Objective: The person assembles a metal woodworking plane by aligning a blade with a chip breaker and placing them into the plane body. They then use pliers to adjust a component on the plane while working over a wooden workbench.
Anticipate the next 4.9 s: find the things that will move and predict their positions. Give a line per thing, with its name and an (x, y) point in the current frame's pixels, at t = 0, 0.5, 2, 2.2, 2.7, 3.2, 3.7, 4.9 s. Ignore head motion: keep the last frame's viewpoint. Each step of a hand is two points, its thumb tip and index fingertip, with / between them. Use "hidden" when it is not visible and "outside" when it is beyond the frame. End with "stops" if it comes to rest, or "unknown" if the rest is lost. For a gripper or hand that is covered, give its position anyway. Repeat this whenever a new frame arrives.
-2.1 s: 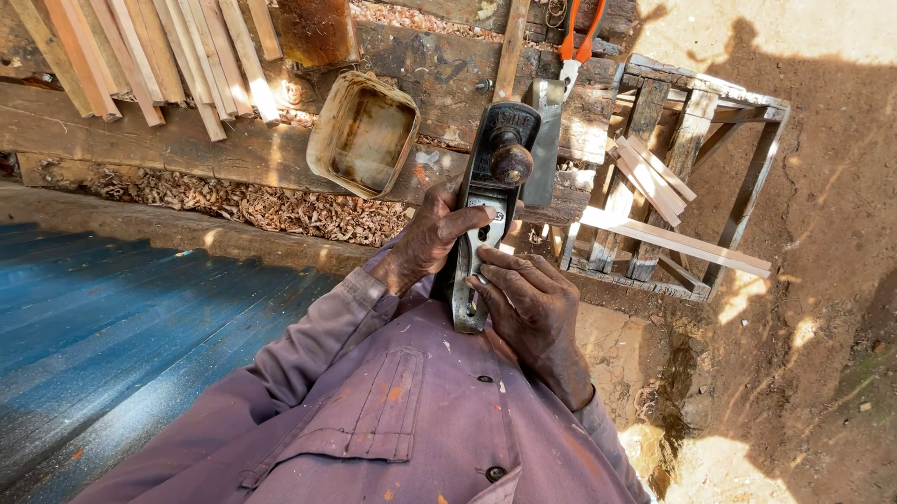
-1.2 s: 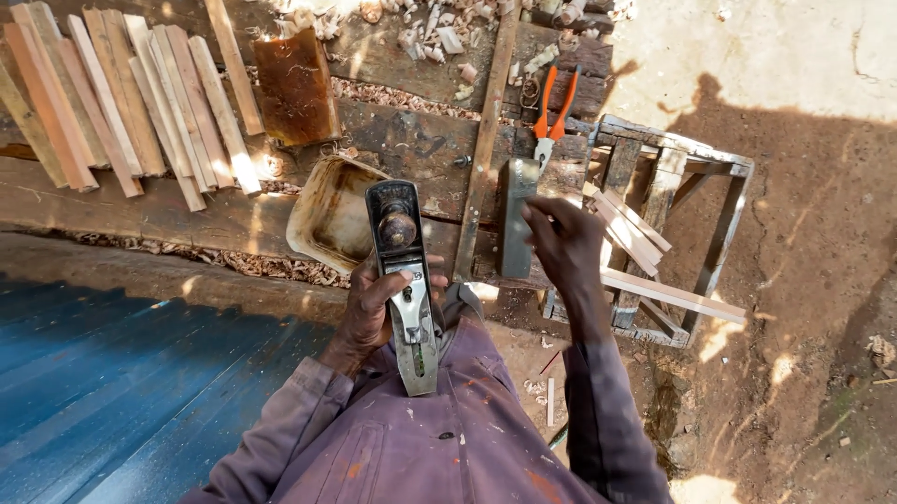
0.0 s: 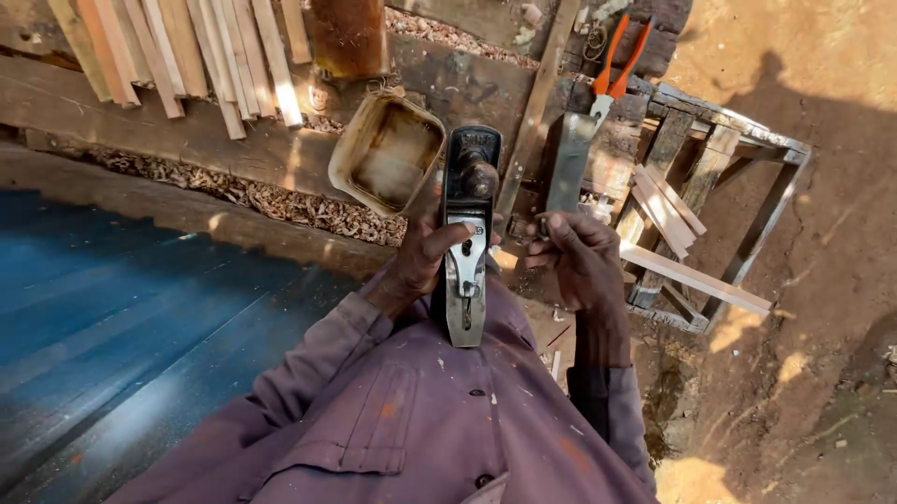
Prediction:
metal hand plane: (468, 232) (486, 244) (495, 249) (494, 254) (498, 267) (504, 256) (506, 245) (508, 245)
small metal screw: (534, 228) (500, 278) hidden hidden hidden (505, 273) hidden hidden
left hand: (482, 226)/(498, 199) (497, 248)/(513, 231) (511, 247)/(515, 236) (516, 242)/(524, 229) (508, 243)/(530, 228) (495, 222)/(523, 208) (495, 238)/(505, 207) (501, 239)/(513, 204)
right hand: (554, 216)/(545, 211) (506, 287)/(498, 264) (498, 264)/(499, 262) (503, 261)/(507, 260) (505, 265)/(522, 271) (517, 256)/(530, 283) (500, 268)/(521, 275) (503, 270)/(519, 282)

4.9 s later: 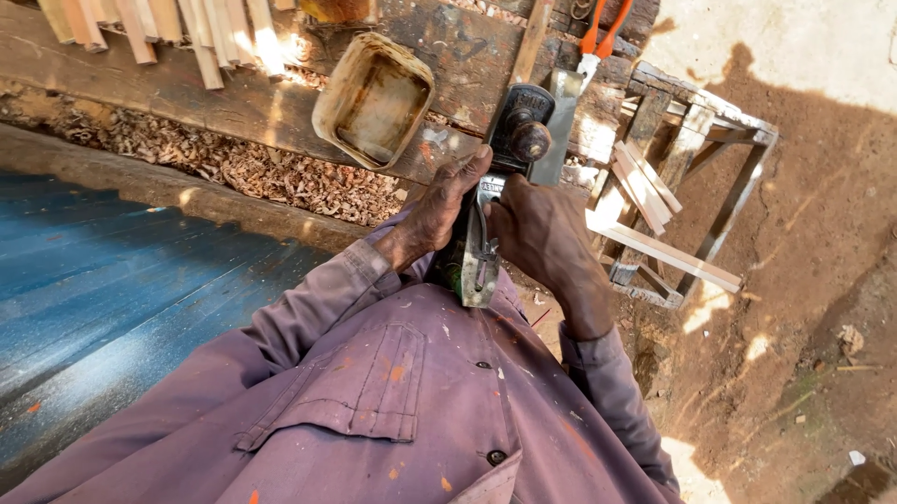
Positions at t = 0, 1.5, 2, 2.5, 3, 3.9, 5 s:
left hand: (488, 184)/(500, 149) (485, 187)/(500, 156) (507, 201)/(518, 173) (507, 197)/(519, 174) (510, 192)/(520, 170) (490, 167)/(508, 143) (457, 208)/(485, 158)
right hand: (492, 207)/(506, 221) (476, 236)/(501, 262) (452, 270)/(504, 248) (455, 271)/(499, 243) (457, 255)/(499, 238) (494, 193)/(505, 218) (486, 202)/(504, 219)

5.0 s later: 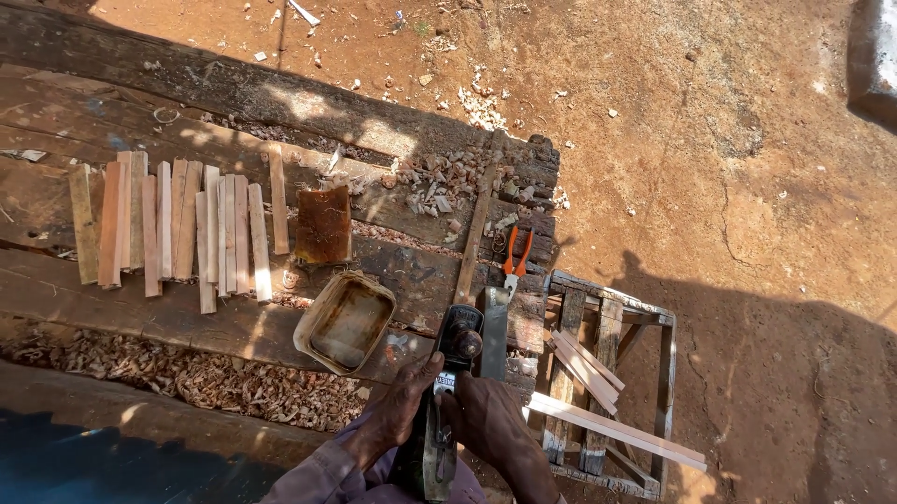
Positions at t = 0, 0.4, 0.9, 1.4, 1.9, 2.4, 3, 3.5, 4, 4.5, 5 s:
metal hand plane: (446, 392) (443, 392) (441, 387) (441, 384) (444, 385) (446, 382) (448, 381) (448, 380) (452, 385) (449, 377) (444, 371)
left hand: (419, 404)/(439, 359) (431, 384)/(443, 354) (443, 396)/(445, 350) (430, 388)/(439, 359) (445, 381)/(452, 354) (458, 388)/(459, 374) (471, 397)/(475, 379) (462, 391)/(463, 382) (457, 356)/(463, 346) (450, 351)/(461, 342) (464, 365)/(464, 358)
right hand: (442, 397)/(459, 411) (444, 394)/(457, 419) (450, 406)/(461, 413) (450, 390)/(460, 421) (432, 433)/(450, 421) (429, 431)/(446, 421) (437, 412)/(457, 425) (433, 415)/(456, 427) (461, 401)/(466, 397) (450, 398)/(467, 416) (472, 391)/(476, 415)

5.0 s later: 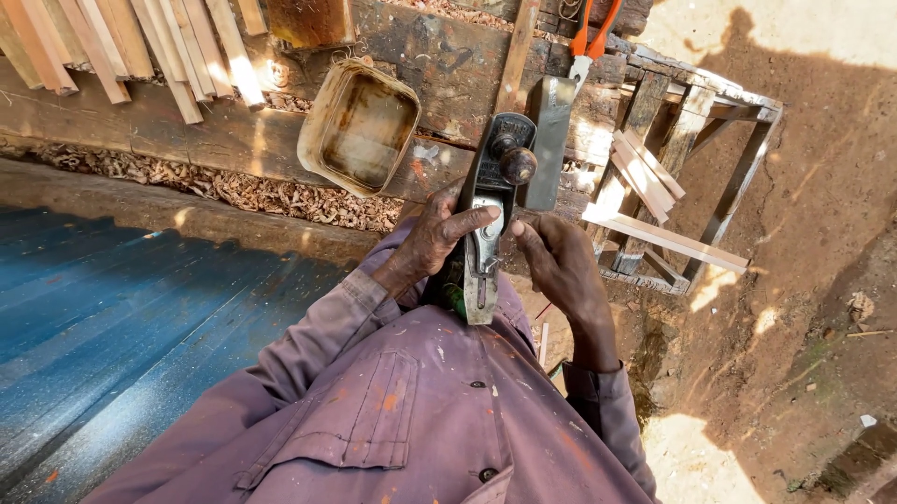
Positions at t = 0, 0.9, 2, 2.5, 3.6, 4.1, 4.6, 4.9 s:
metal hand plane: (488, 214) (471, 201) (472, 202) (476, 202) (494, 213) (489, 185) (472, 166) (473, 177)
orange-handled pliers: (589, 41) (589, 41) (589, 41) (589, 41) (589, 41) (589, 41) (611, 18) (710, 13)
small metal screw: hidden (472, 212) (473, 211) (477, 211) hidden (488, 194) (471, 186) (472, 197)
left hand: (515, 210)/(514, 196) (489, 200)/(486, 180) (489, 206)/(487, 186) (493, 206)/(492, 189) (487, 185)/(502, 162) (509, 178)/(515, 158) (470, 153)/(484, 150) (478, 144)/(494, 145)
right hand: (521, 231)/(522, 256) (463, 304)/(479, 295) (456, 307)/(481, 296) (461, 307)/(480, 298) (496, 233)/(504, 238) (566, 137)/(575, 142) (647, 29)/(617, 24) (714, 51)/(706, 62)

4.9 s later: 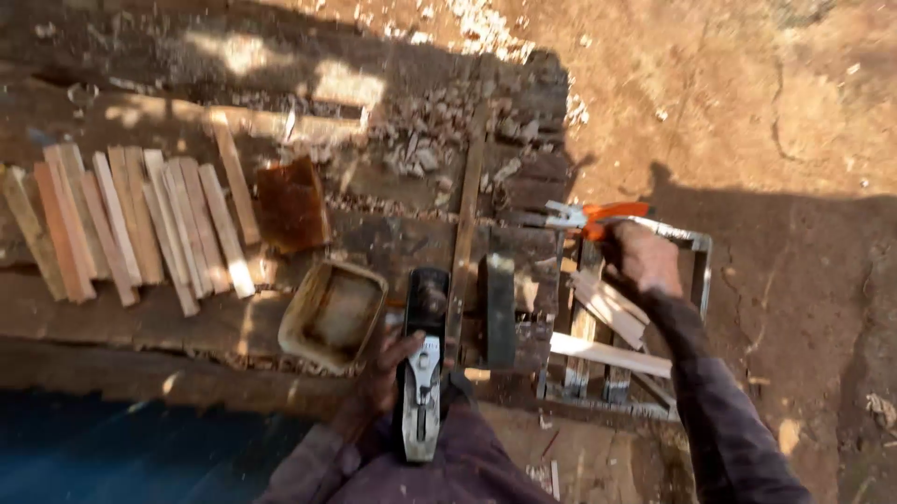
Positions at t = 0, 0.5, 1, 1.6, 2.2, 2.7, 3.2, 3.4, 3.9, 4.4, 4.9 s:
metal hand plane: (423, 363) (427, 401) (430, 420) (426, 416) (422, 429) (441, 428) (463, 425) (465, 425) (457, 398) (452, 395) (410, 375)
orange-handled pliers: (594, 220) (528, 487) (497, 497) (495, 493) (520, 485) (485, 489) (479, 475) (482, 474) (469, 465) (464, 464) (483, 427)
small metal screw: (426, 377) (421, 413) (426, 431) (424, 427) (419, 441) (432, 446) hidden hidden hidden hidden (409, 389)
left hand: (423, 337)/(441, 330) (427, 393)/(454, 383) (399, 442)/(452, 385) (429, 388)/(451, 407) (423, 398)/(445, 417) (439, 402)/(481, 397) (471, 400)/(481, 400) (474, 402)/(467, 416) (452, 376)/(459, 367) (453, 364)/(445, 384) (400, 337)/(433, 348)
right hand: (607, 243)/(605, 249) outside outside outside outside/(498, 489) outside/(464, 503) outside/(462, 489) outside/(464, 494) (489, 492)/(449, 495) (484, 491)/outside (494, 453)/(471, 448)

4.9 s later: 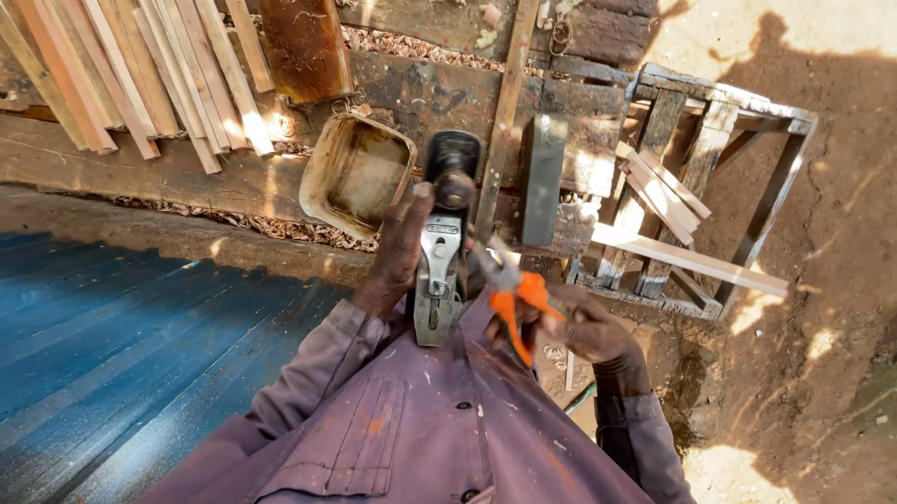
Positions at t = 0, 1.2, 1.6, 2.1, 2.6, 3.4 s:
metal hand plane: (442, 235) (454, 286) (471, 295) (478, 293) (575, 284) (587, 315)
orange-handled pliers: (517, 297) (471, 107) stops
small metal screw: (440, 249) (451, 304) (468, 305) (476, 307) hidden hidden
left hand: (432, 190)/(469, 208) (436, 247)/(472, 257) (462, 253)/(466, 284) (474, 253)/(468, 292) (533, 282)/(566, 218) (698, 398)/(682, 330)
right hand: (529, 321)/(504, 315) (445, 335)/(463, 358) (458, 366)/(473, 376) (472, 359)/(483, 356) (627, 318)/(596, 291) (601, 335)/(583, 320)

